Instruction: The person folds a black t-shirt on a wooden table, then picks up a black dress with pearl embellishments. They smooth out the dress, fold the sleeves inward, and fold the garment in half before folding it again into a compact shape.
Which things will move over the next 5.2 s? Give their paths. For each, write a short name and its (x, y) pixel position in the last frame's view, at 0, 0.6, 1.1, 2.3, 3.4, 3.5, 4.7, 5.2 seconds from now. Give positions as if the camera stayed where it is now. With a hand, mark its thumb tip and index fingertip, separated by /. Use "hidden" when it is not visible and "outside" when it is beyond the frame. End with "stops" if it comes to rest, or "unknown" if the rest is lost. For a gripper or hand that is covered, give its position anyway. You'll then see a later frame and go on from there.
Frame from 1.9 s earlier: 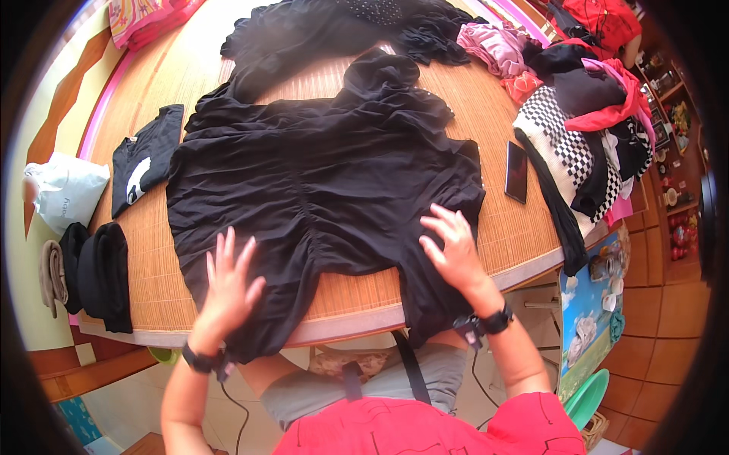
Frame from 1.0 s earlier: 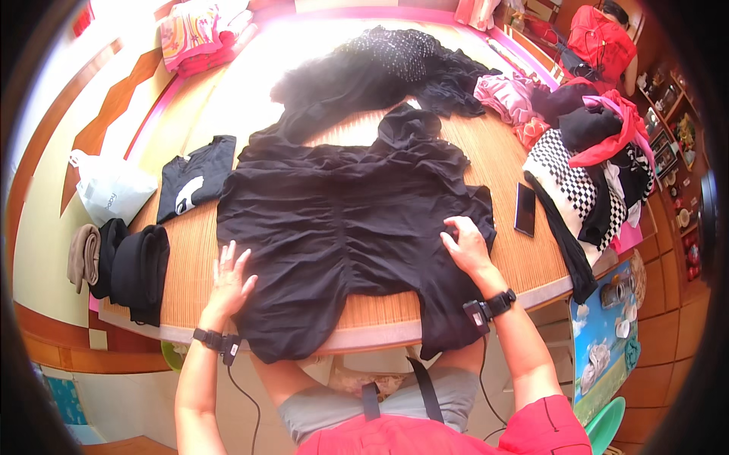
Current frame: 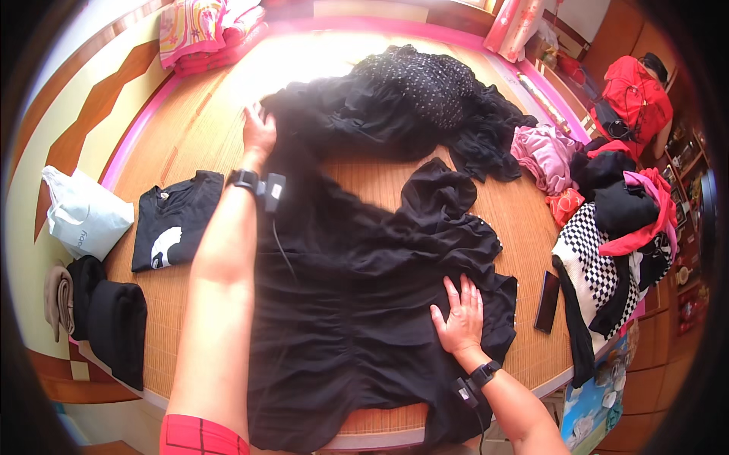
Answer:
black dress with pearls: (359, 298) (368, 294) (363, 295) (378, 292) (377, 339) (376, 338) (375, 303) (370, 312)
left hand: (289, 122)/(274, 107) (325, 227)/(313, 193) (324, 222)/(312, 185) (265, 402)/(252, 373) (223, 428)/(227, 424) (224, 426)/(228, 421) (287, 357)/(276, 326) (296, 355)/(283, 325)

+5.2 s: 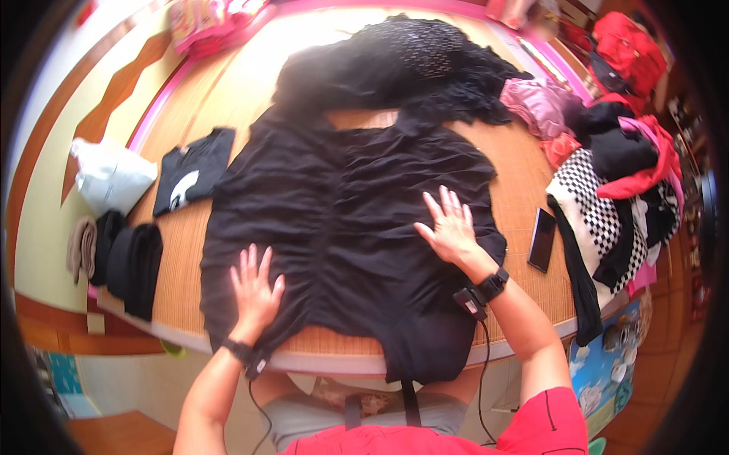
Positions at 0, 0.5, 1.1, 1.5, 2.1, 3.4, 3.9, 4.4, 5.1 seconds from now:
black dress with pearls: (347, 233) (347, 233) (345, 235) (342, 232) (349, 240) (352, 199) (355, 196) (381, 192) (396, 190)
left hand: (281, 280)/(267, 250) (256, 311)/(246, 279) (253, 364)/(237, 349) (235, 360)/(236, 348) (215, 357)/(218, 349) (224, 205)/(209, 181) (217, 249)/(204, 242) (442, 271)/(466, 264) (487, 255)/(488, 249)
right hand: (420, 223)/(432, 189) (408, 340)/(410, 304) (439, 370)/(451, 354) (419, 391)/(420, 384) (430, 411)/(426, 405) (519, 203)/(503, 205) (479, 301)/(491, 284) (474, 298)/(478, 291) (477, 282)/(485, 271)

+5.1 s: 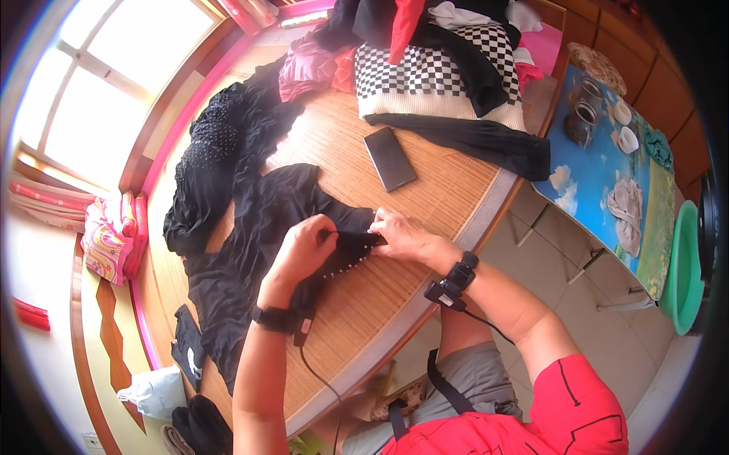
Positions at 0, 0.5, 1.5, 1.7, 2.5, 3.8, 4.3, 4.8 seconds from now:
black dress with pearls: (264, 256) (266, 255) (282, 261) (276, 265) (266, 270) (257, 296) (261, 284) (261, 287)
left hand: (335, 238)/(332, 233) (347, 221)/(343, 216) (289, 223)/(271, 218) (276, 211)/(272, 208) (246, 305)/(235, 288) (255, 330)/(246, 322) (257, 308)/(249, 302) (294, 283)/(284, 280)
right hand: (375, 250)/(375, 235) (382, 240)/(390, 234) (367, 267)/(357, 240) (366, 268)/(354, 240) (374, 263)/(358, 233) (377, 251)/(361, 229) (374, 254)/(359, 230) (372, 256)/(358, 231)

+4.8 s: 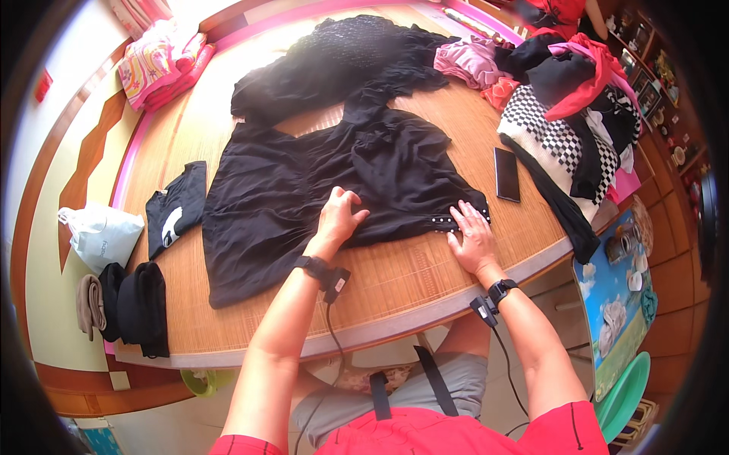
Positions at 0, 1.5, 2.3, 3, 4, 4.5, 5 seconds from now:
black dress with pearls: (328, 193) (329, 196) (350, 187) (357, 179) (372, 173) (364, 176) (364, 178)
left hand: (364, 212)/(357, 202) (212, 282)/(206, 281) (394, 194)/(390, 193) (455, 203)/(454, 192) (461, 200)/(461, 189) (404, 187)/(408, 176) (429, 162)/(428, 159)
right hand: (451, 234)/(455, 207) (453, 231)/(455, 206) (459, 228)/(470, 214) (476, 223)/(480, 208) (473, 215)/(475, 210) (456, 237)/(461, 216) (459, 237)/(463, 215)

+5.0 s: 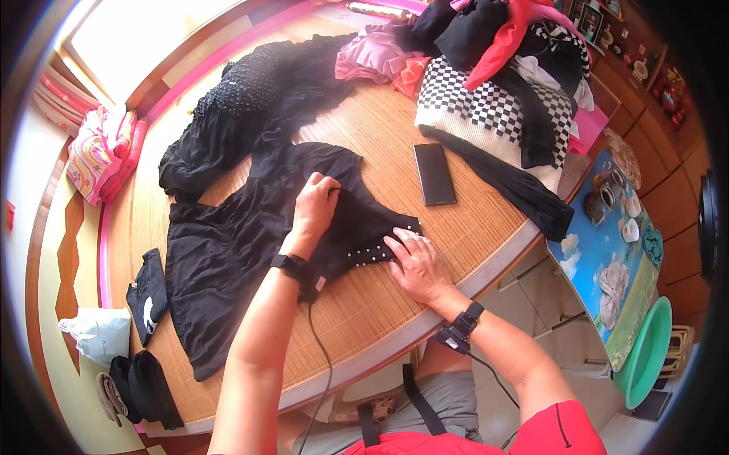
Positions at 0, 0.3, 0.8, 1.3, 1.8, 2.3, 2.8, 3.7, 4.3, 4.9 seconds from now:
black dress with pearls: (273, 237) (275, 237) (273, 246) (261, 251) (258, 256) (260, 253) (256, 252) (253, 257) (259, 254) (268, 243)
left hand: (339, 192)/(338, 189) (339, 212)/(341, 196) (206, 347)/(191, 335) (210, 355)/(202, 360) (200, 328)/(196, 329) (202, 303)/(194, 296) (224, 284)/(220, 285) (272, 279)/(266, 275) (266, 260)/(261, 258) (292, 198)/(280, 173)
right hand: (393, 263)/(391, 239) (392, 264)/(389, 237) (401, 260)/(393, 234) (410, 249)/(401, 227) (412, 248)/(402, 227) (411, 250)/(404, 229) (407, 253)/(399, 230) (406, 254)/(399, 231) (405, 255)/(399, 232) (401, 260)/(397, 236)

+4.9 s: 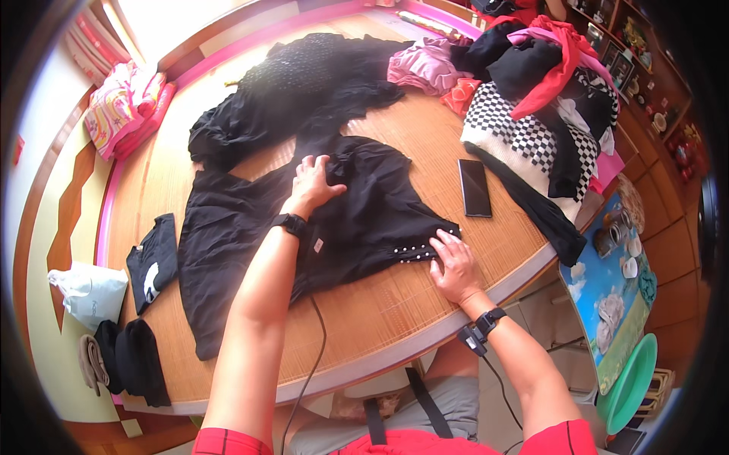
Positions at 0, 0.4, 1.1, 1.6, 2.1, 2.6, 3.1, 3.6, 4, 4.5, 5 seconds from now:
black dress with pearls: (302, 227) (310, 227) (316, 226) (300, 232) (299, 234) (297, 233) (289, 239) stops
left hand: (334, 187)/(327, 161) (332, 170)/(331, 151) (312, 168)/(318, 145) (292, 288)/(300, 272) (284, 271)/(291, 256) (278, 287)/(286, 279) (309, 262)/(313, 240) (310, 246)/(295, 225) (294, 221)/(292, 212) (237, 338)/(229, 320) (221, 345)/(223, 335)
right hand: (435, 262)/(435, 240) (435, 266)/(436, 242) (435, 262)/(435, 240) (435, 260)/(436, 237) (427, 223)/(428, 208) (428, 223)/(428, 223) (378, 229)/(377, 208) (364, 253)/(370, 218) (363, 252)/(368, 218) (374, 253)/(374, 223) (416, 261)/(407, 248)

